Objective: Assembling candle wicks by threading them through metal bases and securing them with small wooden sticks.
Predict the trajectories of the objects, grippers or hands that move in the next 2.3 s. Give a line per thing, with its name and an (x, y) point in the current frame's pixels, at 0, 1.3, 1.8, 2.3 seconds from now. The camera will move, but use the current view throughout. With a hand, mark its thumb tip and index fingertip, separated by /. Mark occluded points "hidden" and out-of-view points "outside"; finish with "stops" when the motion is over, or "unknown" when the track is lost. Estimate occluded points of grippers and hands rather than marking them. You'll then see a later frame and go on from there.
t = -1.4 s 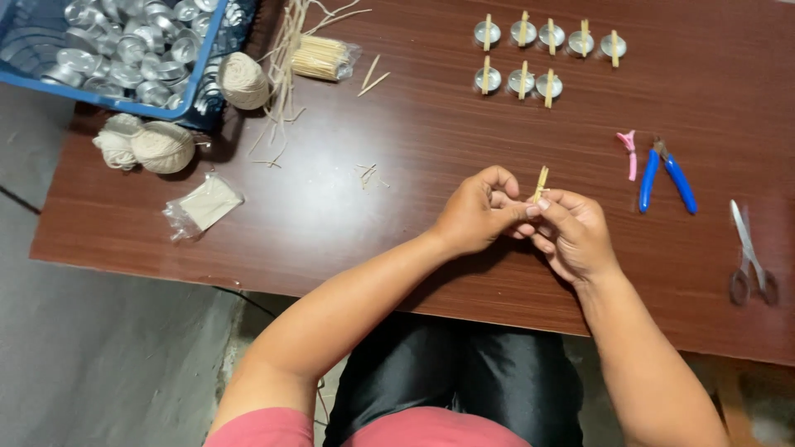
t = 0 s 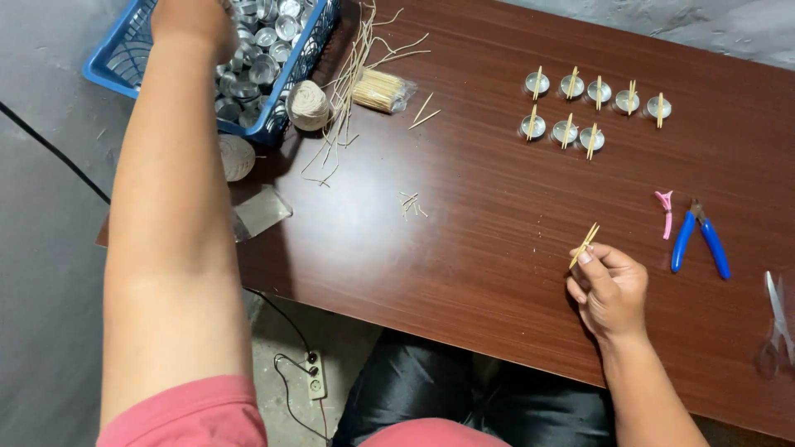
pair of wooden sticks with wick: (584, 246) (580, 242) (584, 239) (548, 238)
small round metal candle cup: hidden outside (508, 153) (533, 226)
left hand: (213, 33)/(218, 28) outside (510, 165)/(510, 135) (524, 244)/(534, 198)
right hand: (580, 253)/(574, 255) (578, 249)/(572, 250) (579, 244)/(571, 245) (551, 248)/(544, 252)

